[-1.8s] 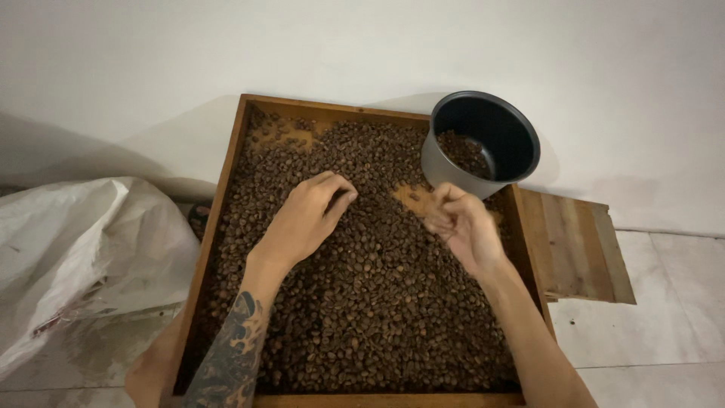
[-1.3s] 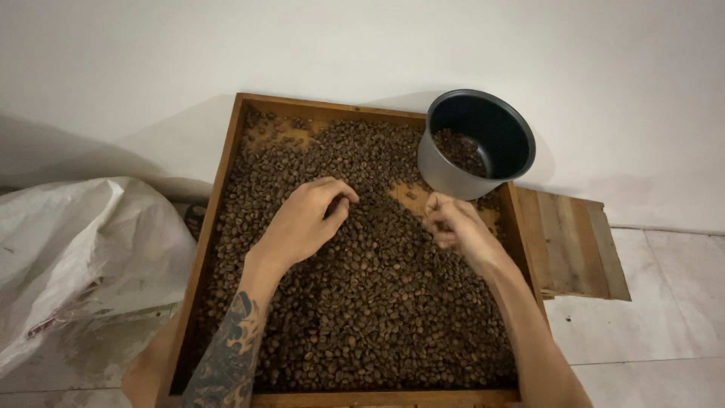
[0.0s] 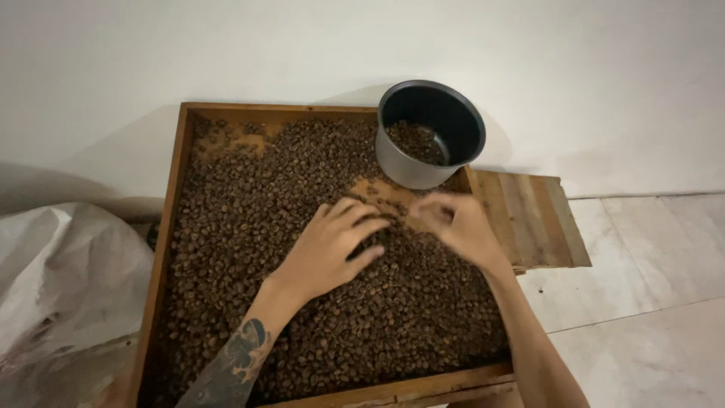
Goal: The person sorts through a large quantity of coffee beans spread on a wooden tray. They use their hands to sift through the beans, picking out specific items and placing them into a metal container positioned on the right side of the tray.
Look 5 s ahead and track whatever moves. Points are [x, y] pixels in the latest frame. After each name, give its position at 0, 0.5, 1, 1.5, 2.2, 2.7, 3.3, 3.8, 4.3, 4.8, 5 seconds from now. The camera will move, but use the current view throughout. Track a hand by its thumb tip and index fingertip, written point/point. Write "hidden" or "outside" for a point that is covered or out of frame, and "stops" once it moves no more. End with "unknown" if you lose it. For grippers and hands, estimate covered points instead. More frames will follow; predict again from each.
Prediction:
pile of roasted coffee beans: [312, 261] [322, 263] [322, 263] [322, 263] [322, 263] [322, 263] [324, 263] [320, 260] [327, 262] [325, 268] [325, 268]
left hand: [381, 249]/[383, 228] [352, 237]/[351, 228] [350, 235]/[353, 226] [352, 236]/[353, 226] [368, 243]/[370, 233] [366, 242]/[368, 232] [376, 255]/[377, 241] [394, 276]/[398, 265] [335, 224]/[334, 205] [343, 229]/[341, 205] [348, 230]/[347, 206]
right hand: [414, 206]/[405, 210] [413, 233]/[408, 229] [406, 227]/[400, 230] [421, 218]/[416, 232] [426, 280]/[417, 275] [472, 247]/[457, 258] [449, 269]/[445, 270] [443, 275]/[434, 277] [393, 328]/[388, 315] [440, 281]/[432, 290] [395, 320]/[396, 320]

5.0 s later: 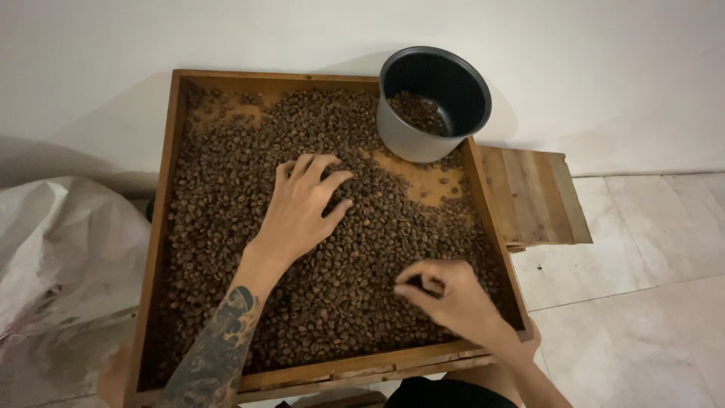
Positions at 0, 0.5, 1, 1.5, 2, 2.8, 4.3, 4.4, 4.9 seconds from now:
left hand: [348, 200]/[347, 175] [343, 199]/[341, 174] [341, 200]/[342, 177] [327, 272]/[334, 262] [332, 262]/[338, 262] [294, 279]/[315, 303] [325, 265]/[323, 245] [316, 252]/[316, 238] [288, 225]/[283, 215]
right hand: [395, 289]/[396, 289] [394, 290]/[388, 276] [430, 250]/[422, 265] [449, 226]/[454, 236] [448, 232]/[451, 243] [420, 240]/[422, 268] [385, 222]/[409, 239] [377, 251]/[394, 259] [352, 296]/[347, 284]

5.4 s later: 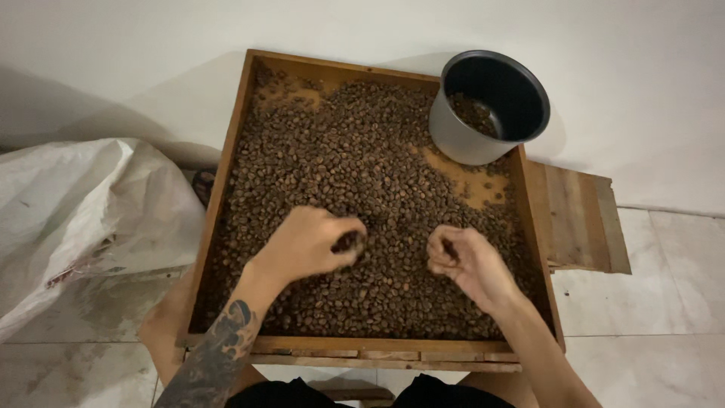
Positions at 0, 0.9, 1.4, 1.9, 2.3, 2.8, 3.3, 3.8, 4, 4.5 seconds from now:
left hand: [355, 250]/[362, 233] [329, 192]/[321, 179] [337, 215]/[333, 193] [324, 207]/[322, 186] [329, 205]/[323, 187] [329, 203]/[323, 187] [328, 204]/[324, 187] [330, 204]/[328, 188] stops
right hand: [444, 232]/[442, 250] [364, 203]/[396, 203] [384, 271]/[396, 268] [413, 250]/[418, 248] [379, 278]/[373, 273] [370, 284]/[364, 285] [431, 243]/[431, 243] [404, 240]/[394, 263] [380, 278]/[378, 281] [412, 282]/[405, 280]

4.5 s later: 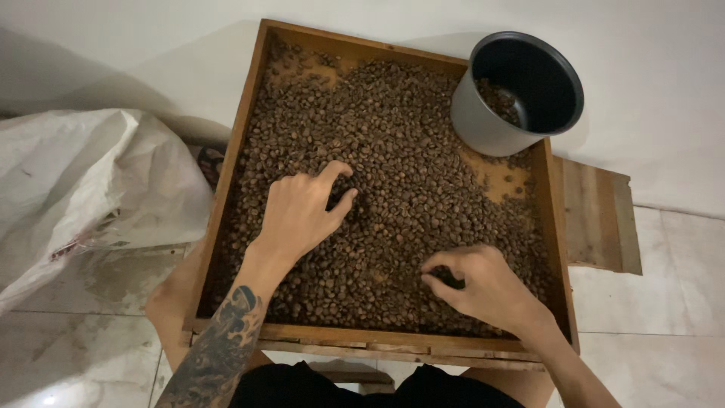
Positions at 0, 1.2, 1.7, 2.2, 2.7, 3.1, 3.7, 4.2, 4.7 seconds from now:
small handful of coffee beans: hidden hidden hidden [422, 230] [464, 225] hidden hidden hidden hidden
left hand: [350, 190]/[345, 176] [349, 190]/[346, 175] [349, 189]/[346, 177] [401, 192]/[408, 189] [441, 217]/[443, 183] [334, 223]/[304, 183] [380, 196]/[337, 135] [480, 188]/[453, 136] [483, 307]/[495, 249]
right hand: [430, 276]/[422, 273] [408, 271]/[395, 264] [401, 269]/[428, 286] [448, 200]/[408, 192] [492, 203]/[471, 201] [671, 60]/[674, 30] [639, 128]/[592, 105] [631, 126]/[571, 114] [587, 128]/[536, 128]

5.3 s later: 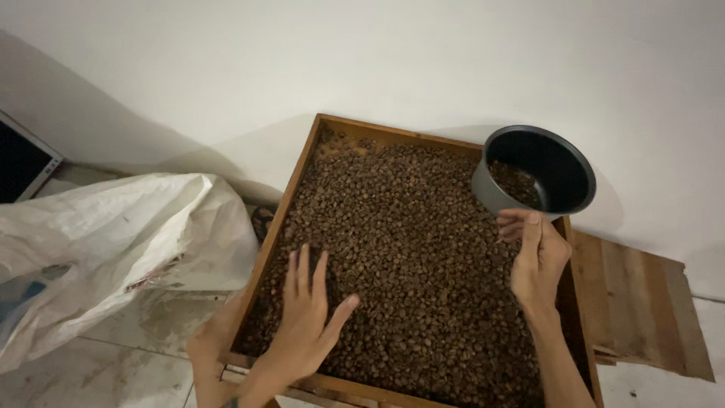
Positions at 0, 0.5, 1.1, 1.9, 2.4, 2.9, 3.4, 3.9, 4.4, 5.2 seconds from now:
pile of roasted coffee beans: [402, 267] [401, 268] [399, 260] [383, 263] [383, 263] [383, 263] [383, 263] [383, 263] [383, 263] [383, 272]
left hand: [355, 295]/[327, 249] [444, 238]/[432, 211] [487, 355]/[501, 302] [335, 211]/[331, 209] [343, 222]/[341, 217] [349, 220]/[343, 217] [375, 211]/[374, 211] [354, 212]/[353, 197] [352, 215]/[357, 199] [387, 245]/[376, 206]
right hand: [532, 215]/[500, 216] [545, 215]/[506, 212] [519, 215]/[495, 218] [372, 225]/[370, 221] [369, 227]/[371, 221] [396, 200]/[395, 205] [396, 196]/[376, 210] [361, 294]/[352, 289] [372, 327]/[365, 330] [434, 228]/[434, 235]

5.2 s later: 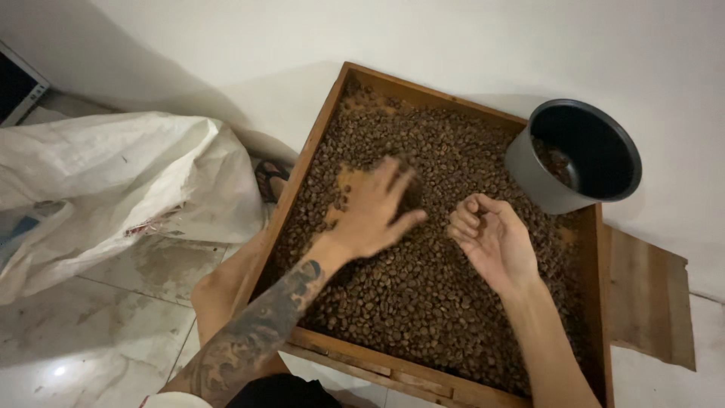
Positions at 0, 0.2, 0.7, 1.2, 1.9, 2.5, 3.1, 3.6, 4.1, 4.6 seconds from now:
pile of roasted coffee beans: [421, 244] [419, 243] [420, 241] [426, 238] [428, 236] [438, 234] [444, 232] [442, 238] [437, 235] [430, 235]
left hand: [425, 215]/[413, 172] [448, 248]/[449, 202] [407, 180]/[394, 154] [420, 197]/[393, 166] [373, 207]/[355, 168] [404, 185]/[389, 170] [414, 210]/[399, 181] [384, 210]/[365, 180] [480, 208]/[465, 185] [543, 332]/[530, 262]
right hand: [478, 202]/[478, 209] [487, 195]/[488, 207] [500, 191]/[500, 207] [496, 192]/[497, 204] [501, 194]/[501, 205] [495, 194]/[497, 206] [517, 191]/[518, 202] [516, 191]/[518, 201] [531, 187]/[528, 197] [575, 181]/[576, 199]

